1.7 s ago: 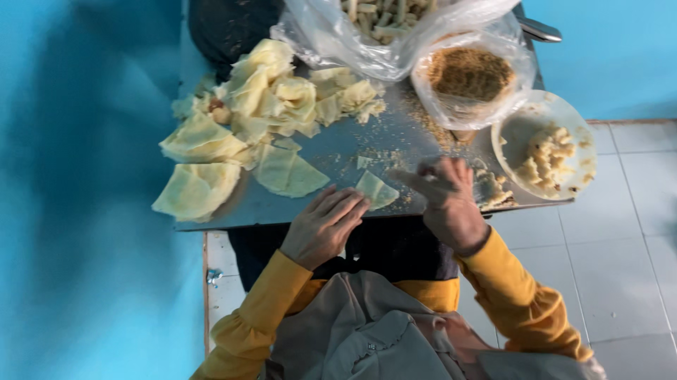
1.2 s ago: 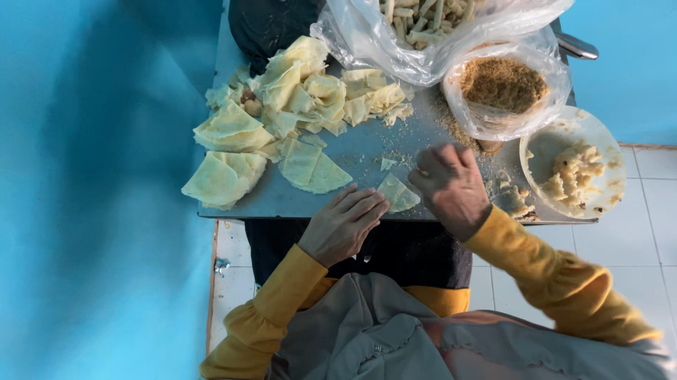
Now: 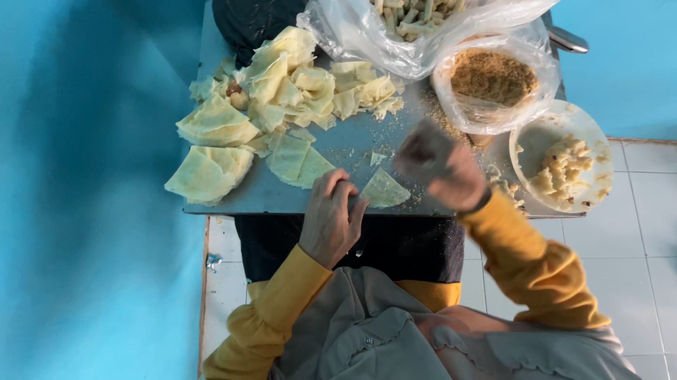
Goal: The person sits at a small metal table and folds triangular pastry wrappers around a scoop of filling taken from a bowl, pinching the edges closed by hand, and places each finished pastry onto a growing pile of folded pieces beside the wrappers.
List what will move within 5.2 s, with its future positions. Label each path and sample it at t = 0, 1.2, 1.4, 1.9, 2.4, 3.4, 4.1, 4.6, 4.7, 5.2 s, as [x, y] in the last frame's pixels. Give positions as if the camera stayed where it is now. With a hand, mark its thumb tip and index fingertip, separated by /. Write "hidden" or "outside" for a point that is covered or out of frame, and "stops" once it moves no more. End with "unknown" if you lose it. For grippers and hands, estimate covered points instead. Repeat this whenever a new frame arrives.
triangular pastry wrapper: [384, 190] [386, 186] [387, 185] [383, 177] [383, 175] [379, 167] [381, 166] hidden hidden hidden
triangular pastry wrapper: [288, 158] [288, 158] [288, 158] [288, 158] [288, 158] [288, 158] [288, 158] [288, 158] [291, 160] [379, 188]
left hand: [366, 201]/[353, 192] [368, 201]/[377, 190] [377, 208]/[382, 192] [371, 187]/[375, 182] [369, 197]/[375, 185] [371, 192]/[375, 176] [380, 179]/[354, 140] [326, 201]/[322, 179] [326, 200]/[322, 178] [353, 211]/[346, 188]
right hand: [402, 170]/[408, 161] [412, 189]/[403, 170] [401, 191]/[395, 174] [387, 185]/[383, 144] [394, 186]/[404, 159] [401, 182]/[387, 151] [406, 183]/[386, 145] [391, 106]/[366, 75] [320, 164]/[299, 140] [402, 194]/[384, 161]

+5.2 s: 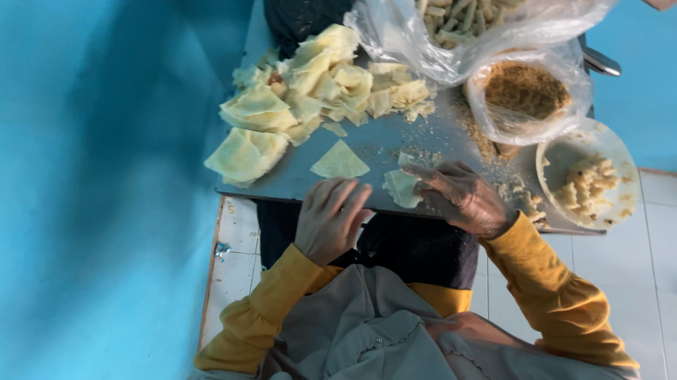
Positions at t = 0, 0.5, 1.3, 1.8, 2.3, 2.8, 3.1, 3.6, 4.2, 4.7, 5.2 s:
triangular pastry wrapper: [402, 188] [407, 195] [409, 195] [410, 195] [408, 195] [408, 195] [403, 190] [410, 193] stops
left hand: [370, 210]/[366, 187] [386, 228]/[392, 209] [377, 219]/[395, 205] [375, 218]/[395, 204] [374, 218]/[389, 207] [390, 208]/[379, 196] [385, 198]/[381, 194] [392, 195]/[387, 193] [392, 207]/[408, 190] [390, 214]/[407, 193] [393, 209]/[408, 193]
right hand: [420, 199]/[407, 164] [542, 238]/[519, 208] [448, 206]/[416, 183] [437, 197]/[409, 173] [499, 103]/[498, 92] [485, 112]/[497, 101] [404, 200]/[398, 193] [432, 197]/[438, 187] [436, 191]/[436, 178] [434, 201]/[438, 178] [437, 199]/[438, 168]

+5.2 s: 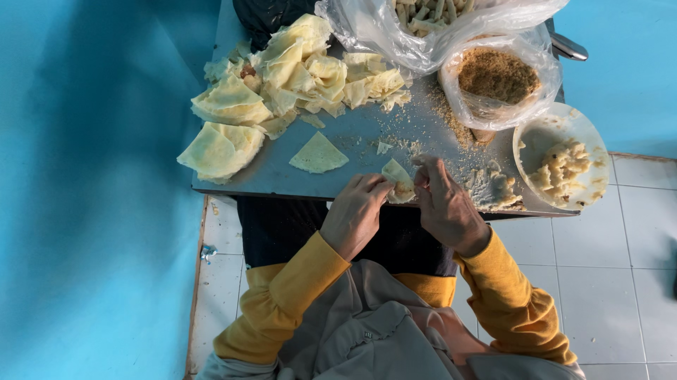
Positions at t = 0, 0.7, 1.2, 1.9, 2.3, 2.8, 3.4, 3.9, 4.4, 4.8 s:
triangular pastry wrapper: [398, 183] [396, 183] [390, 165] [388, 168] [389, 167] [386, 172] [386, 173] [382, 165] hidden hidden
triangular pastry wrapper: [318, 155] [318, 155] [318, 155] [318, 155] [318, 155] [318, 155] [318, 155] [318, 155] [327, 148] [355, 157]
left hand: [377, 200]/[391, 184] [377, 204]/[380, 196] [382, 183]/[384, 178] [386, 180]/[379, 172] [372, 182]/[382, 172] [370, 190]/[376, 177] [372, 199]/[376, 176] [342, 174]/[335, 149] [323, 156]/[322, 153] [340, 159]/[339, 145]
right hand: [420, 188]/[418, 157] [403, 209]/[402, 174] [392, 177]/[395, 148] [391, 173]/[390, 145] [398, 175]/[399, 153] [398, 189]/[392, 170] [404, 201]/[399, 166] [389, 169]/[388, 134] [342, 159]/[344, 114] [369, 161]/[369, 122]

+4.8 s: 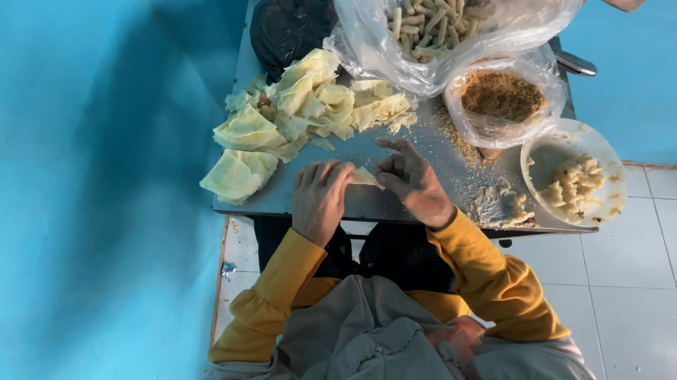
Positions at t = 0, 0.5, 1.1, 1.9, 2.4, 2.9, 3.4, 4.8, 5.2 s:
triangular pastry wrapper: [362, 177] [388, 190] [380, 180] [400, 195] [396, 202] [393, 205] [385, 208] [389, 205] [389, 205]
left hand: [351, 179]/[349, 165] [371, 186]/[370, 181] [373, 187]/[378, 178] [373, 206]/[375, 188] [375, 229]/[379, 210] [368, 227]/[372, 220] [368, 228]/[374, 220] [372, 228]/[373, 219] [379, 225]/[376, 218]
right hand: [380, 179]/[380, 142] [397, 180]/[400, 143] [387, 206]/[404, 155] [405, 208]/[408, 190] [538, 254]/[518, 215] [511, 238]/[481, 213] [407, 214]/[386, 185] [466, 94]/[474, 86] [407, 206]/[404, 196]

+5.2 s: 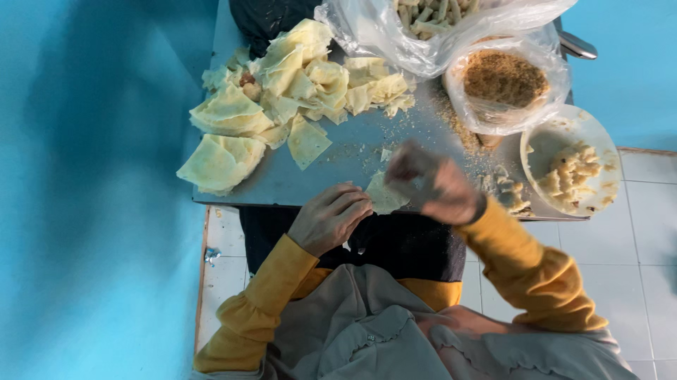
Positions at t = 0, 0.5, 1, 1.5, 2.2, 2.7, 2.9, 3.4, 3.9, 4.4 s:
triangular pastry wrapper: [385, 194] [382, 191] [383, 190] [383, 183] [379, 181] [380, 179] [383, 182] [376, 171] hidden hidden
triangular pastry wrapper: [307, 142] [307, 142] [307, 142] [307, 142] [307, 142] [307, 142] [307, 142] [307, 142] [312, 137] [383, 180]
left hand: [371, 213]/[368, 205] [368, 207]/[364, 200] [369, 208]/[375, 195] [371, 204]/[379, 189] [375, 186]/[372, 181] [376, 185]/[369, 181] [369, 196]/[372, 184] [389, 183]/[367, 150] [307, 156]/[303, 153] [352, 157]/[351, 152]
right hand: [400, 194]/[397, 183] [413, 208]/[407, 196] [410, 216]/[398, 198] [393, 196]/[390, 170] [387, 188]/[382, 146] [392, 180]/[388, 142] [392, 185]/[388, 150] [399, 190]/[385, 152] [451, 53]/[457, 5] [394, 173]/[401, 116]

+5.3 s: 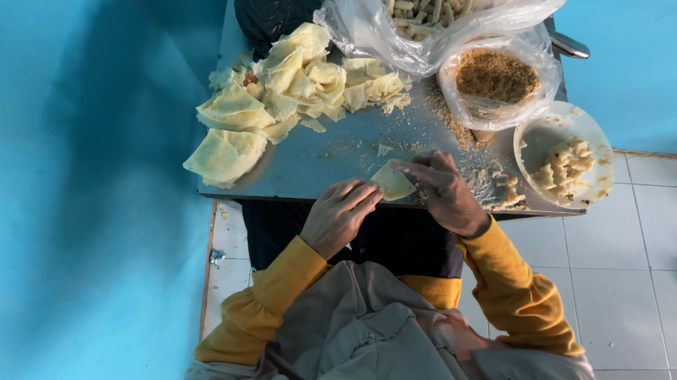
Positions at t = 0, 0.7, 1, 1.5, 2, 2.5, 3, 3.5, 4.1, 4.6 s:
left hand: [373, 207]/[383, 190] [378, 209]/[385, 196] [377, 209]/[380, 198] [375, 198]/[364, 189] [372, 192]/[364, 189] [381, 192]/[373, 184] [379, 202]/[386, 185] [380, 198]/[388, 184] [381, 191]/[386, 178] [382, 198]/[388, 184]
right hand: [415, 184]/[395, 161] [426, 189]/[399, 168] [496, 91]/[472, 90] [489, 61]/[489, 54] [401, 203]/[388, 192] [424, 185]/[417, 176] [425, 192]/[419, 177] [423, 186]/[413, 170] [402, 201]/[402, 177] [403, 187]/[407, 160]

